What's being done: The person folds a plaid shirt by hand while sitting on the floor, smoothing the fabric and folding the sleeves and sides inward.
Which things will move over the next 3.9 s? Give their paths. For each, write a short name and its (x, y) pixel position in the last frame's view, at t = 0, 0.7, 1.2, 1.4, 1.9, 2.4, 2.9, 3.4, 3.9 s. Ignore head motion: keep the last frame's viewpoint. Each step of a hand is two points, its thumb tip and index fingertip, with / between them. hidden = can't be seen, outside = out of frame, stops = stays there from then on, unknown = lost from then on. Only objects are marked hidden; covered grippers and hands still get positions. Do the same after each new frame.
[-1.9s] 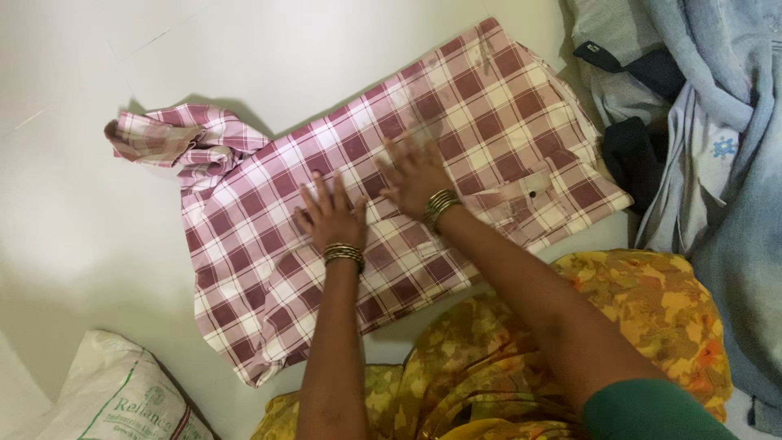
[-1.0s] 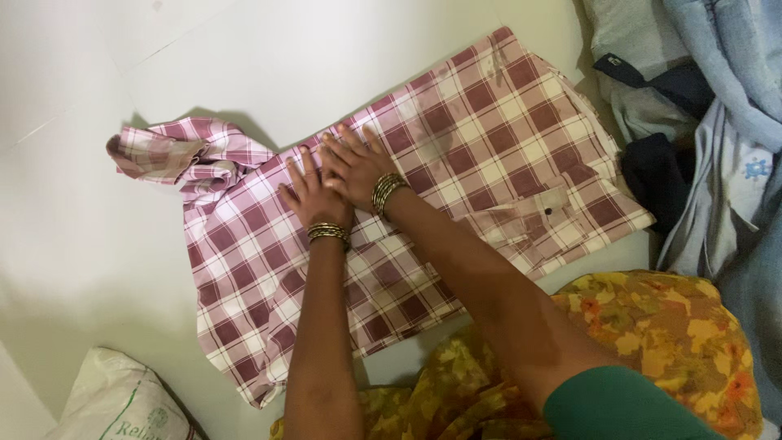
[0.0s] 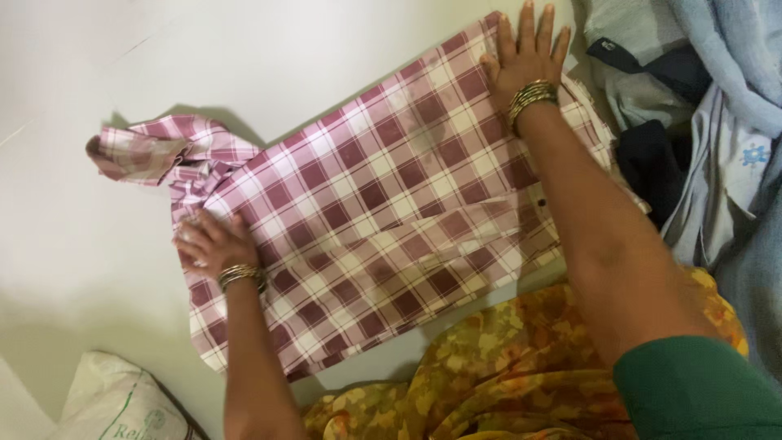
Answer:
left hand: (238, 215)/(200, 208) (298, 205)/(261, 196) (324, 168)/(297, 147) (287, 179)/(250, 162) (215, 241)/(180, 235) (330, 273)/(298, 248) (350, 317)/(320, 290) stops
right hand: (483, 53)/(503, 8) (443, 134)/(455, 96) (333, 165)/(326, 135) (366, 125)/(365, 87) (483, 82)/(498, 44) (504, 169)/(516, 130) (530, 203)/(542, 166) (522, 209)/(525, 170) (560, 185)/(572, 160)

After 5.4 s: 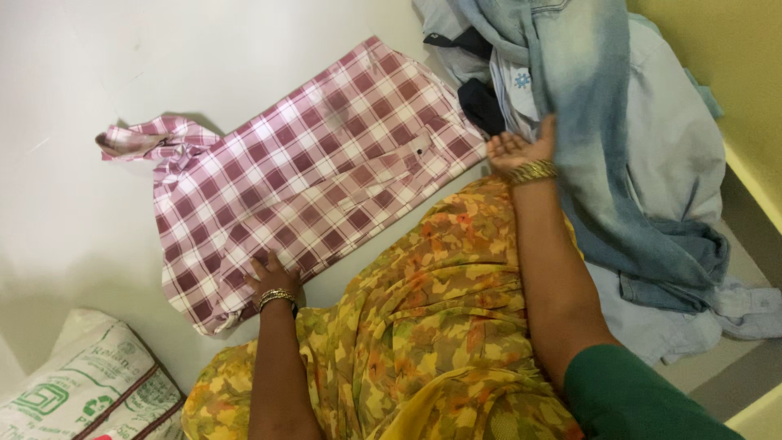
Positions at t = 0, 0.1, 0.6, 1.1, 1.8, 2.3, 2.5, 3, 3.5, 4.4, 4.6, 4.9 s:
maroon and white plaid shirt: (309, 183) (309, 183) (309, 183) (309, 183) (309, 183) (296, 183) (291, 185) (285, 190) (271, 193) (257, 188) stops
bundle of blue jeans and pale blue shirt: (599, 141) (604, 143) (657, 117) (708, 128) (608, 124) stops
left hand: (300, 269)/(271, 251) (301, 269)/(272, 251) (299, 272)/(270, 252) (302, 269)/(273, 250) (293, 257)/(278, 245) (242, 293)/(230, 287) (235, 289)/(221, 284) (236, 285)/(220, 279) (235, 285)/(214, 280) (236, 264)/(218, 270) (227, 283)/(219, 283) (160, 322)/(162, 324)
right hand: (550, 120)/(514, 137) (570, 118)/(529, 131) (664, 3)/(623, 27) (601, 130)/(611, 138) (418, 176)/(419, 170) (473, 129)/(475, 122) (468, 122)/(469, 120) (458, 119)/(468, 119) (448, 115)/(452, 109) (385, 151)/(384, 119) (384, 161)/(384, 124) (408, 182)/(407, 145)

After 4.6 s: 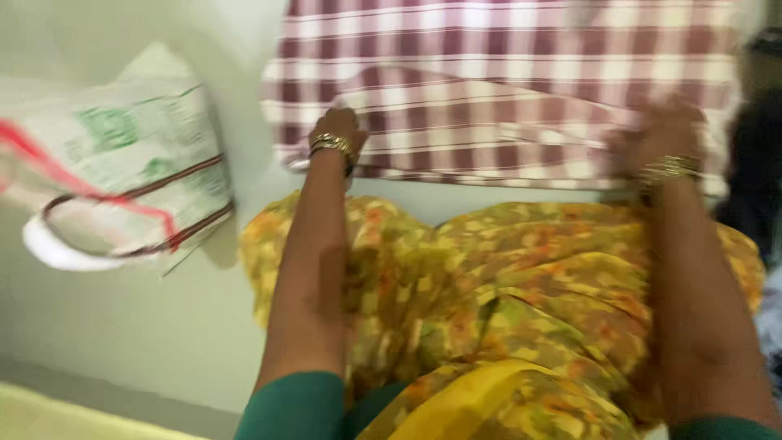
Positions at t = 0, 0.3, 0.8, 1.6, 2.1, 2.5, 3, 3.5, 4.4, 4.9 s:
maroon and white plaid shirt: (501, 67) (501, 67) (486, 66) (501, 69) (520, 87) (520, 87) (520, 87) (520, 87) (520, 87) (525, 95)
left hand: (362, 134)/(352, 126) (278, 121)/(276, 123) (314, 161)/(301, 146) (319, 154)/(312, 139) (303, 121)/(294, 115) (436, 169)/(434, 116) (431, 174)/(414, 112) (489, 156)/(483, 103) outside outside
right hand: (612, 128)/(655, 85) (607, 168)/(644, 126) (600, 173)/(642, 119) (601, 177)/(641, 126) (625, 151)/(652, 145) (535, 168)/(545, 137) (585, 175)/(624, 131) (547, 149)/(559, 117) (552, 116)/(566, 75) (551, 116)/(562, 75)

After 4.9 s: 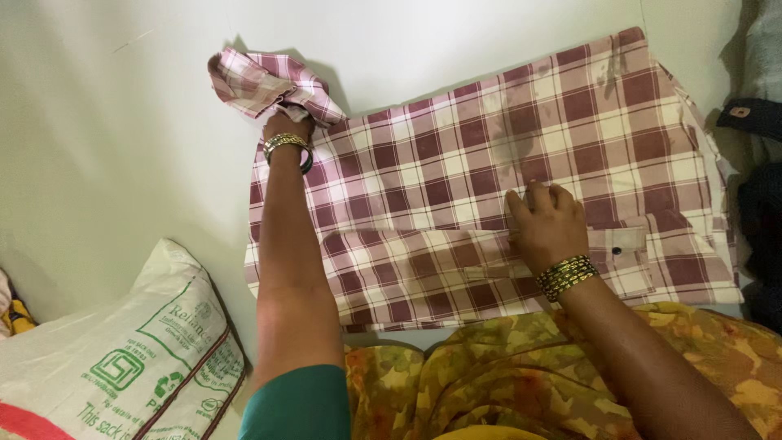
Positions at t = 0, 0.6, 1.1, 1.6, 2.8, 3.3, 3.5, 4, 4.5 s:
maroon and white plaid shirt: (489, 196) (494, 193) (487, 198) (488, 195) (494, 191) (492, 195) (491, 196) (489, 200) (478, 257)
left hand: (312, 121)/(286, 122) (278, 116)/(276, 112) (281, 158)/(284, 159) (340, 172)/(307, 154) (293, 156)/(278, 148) (317, 111)/(340, 77) (299, 94)/(317, 64) (259, 114)/(258, 110) (270, 244)/(257, 245)
right hand: (513, 235)/(509, 194) (515, 236)/(511, 194) (515, 240)/(509, 196) (534, 191)/(543, 150) (631, 65)/(670, 28) unknown

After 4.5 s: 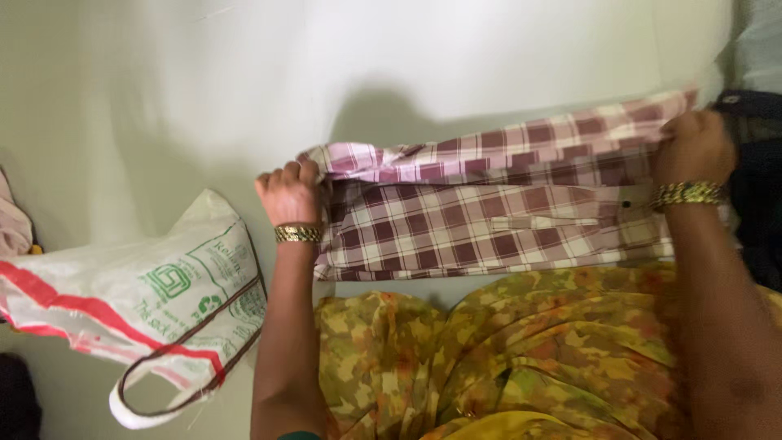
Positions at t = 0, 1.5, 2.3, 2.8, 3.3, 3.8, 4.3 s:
maroon and white plaid shirt: (501, 196) (475, 204) (497, 210) (500, 202) (481, 204) (501, 202) (488, 205)
left hand: (321, 172)/(310, 170) (305, 182)/(279, 178) (318, 189)/(308, 180) (299, 171)/(299, 167) (295, 173)/(292, 169) (292, 174)/(290, 170) (313, 160)/(298, 145)
right hand: (680, 133)/(671, 137) (672, 147)/(687, 139) (656, 152)/(677, 155) (664, 142)/(671, 141) (693, 121)/(688, 137) (719, 127)/(714, 126) (692, 129)/(697, 127)

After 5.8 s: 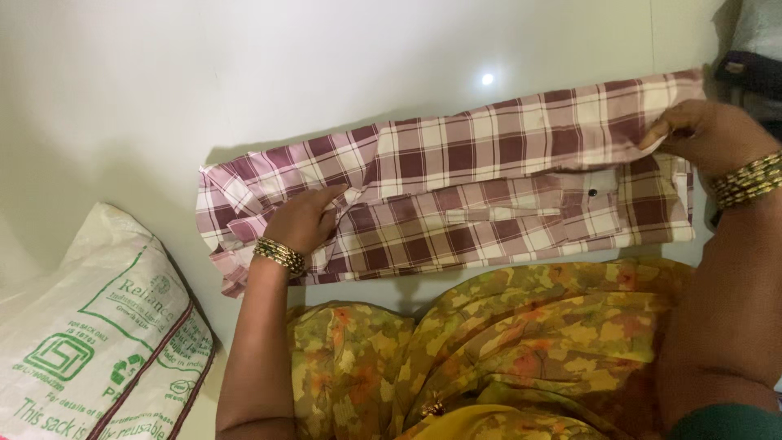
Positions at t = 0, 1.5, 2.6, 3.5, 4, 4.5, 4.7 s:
left hand: (334, 212)/(343, 188) (253, 192)/(250, 198) (268, 186)/(244, 181) (207, 163)/(230, 192) (227, 174)/(209, 159) (203, 166)/(192, 155) (197, 169)/(183, 159)
right hand: (658, 146)/(658, 141) (593, 151)/(612, 157) (594, 157)/(612, 155) (598, 148)/(615, 151) (600, 152)/(619, 148) stops

